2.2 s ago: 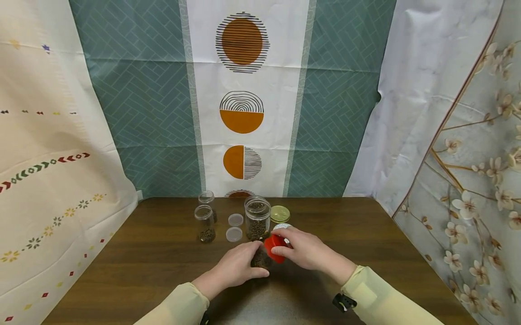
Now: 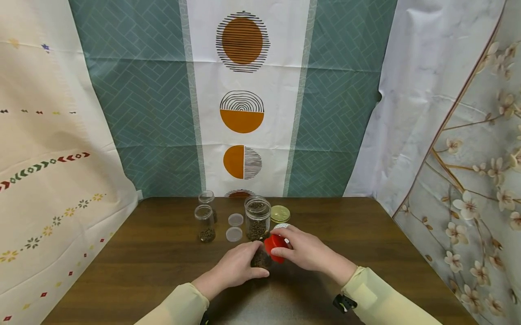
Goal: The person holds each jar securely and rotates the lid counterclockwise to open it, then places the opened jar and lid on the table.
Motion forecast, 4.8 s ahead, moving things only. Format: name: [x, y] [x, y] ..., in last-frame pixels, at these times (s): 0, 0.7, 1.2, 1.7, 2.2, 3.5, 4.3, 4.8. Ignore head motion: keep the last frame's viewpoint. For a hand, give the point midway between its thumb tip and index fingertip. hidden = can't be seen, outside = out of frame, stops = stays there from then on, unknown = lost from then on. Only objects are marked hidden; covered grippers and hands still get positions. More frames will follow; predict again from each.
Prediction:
red jar lid: [277, 248] [277, 249] [277, 248] [277, 249] [278, 249] [279, 246] [288, 240] [296, 243]
right hand: [269, 244] [270, 248] [268, 243] [270, 244] [271, 246] [272, 244] [283, 238] [290, 240]

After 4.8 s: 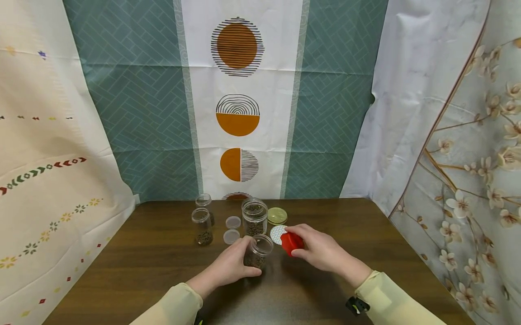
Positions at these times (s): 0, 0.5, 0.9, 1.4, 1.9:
red jar lid: [292, 244] [291, 249] [290, 253] [288, 257] [289, 258]
right hand: [286, 241] [286, 248] [284, 254] [282, 257] [281, 259]

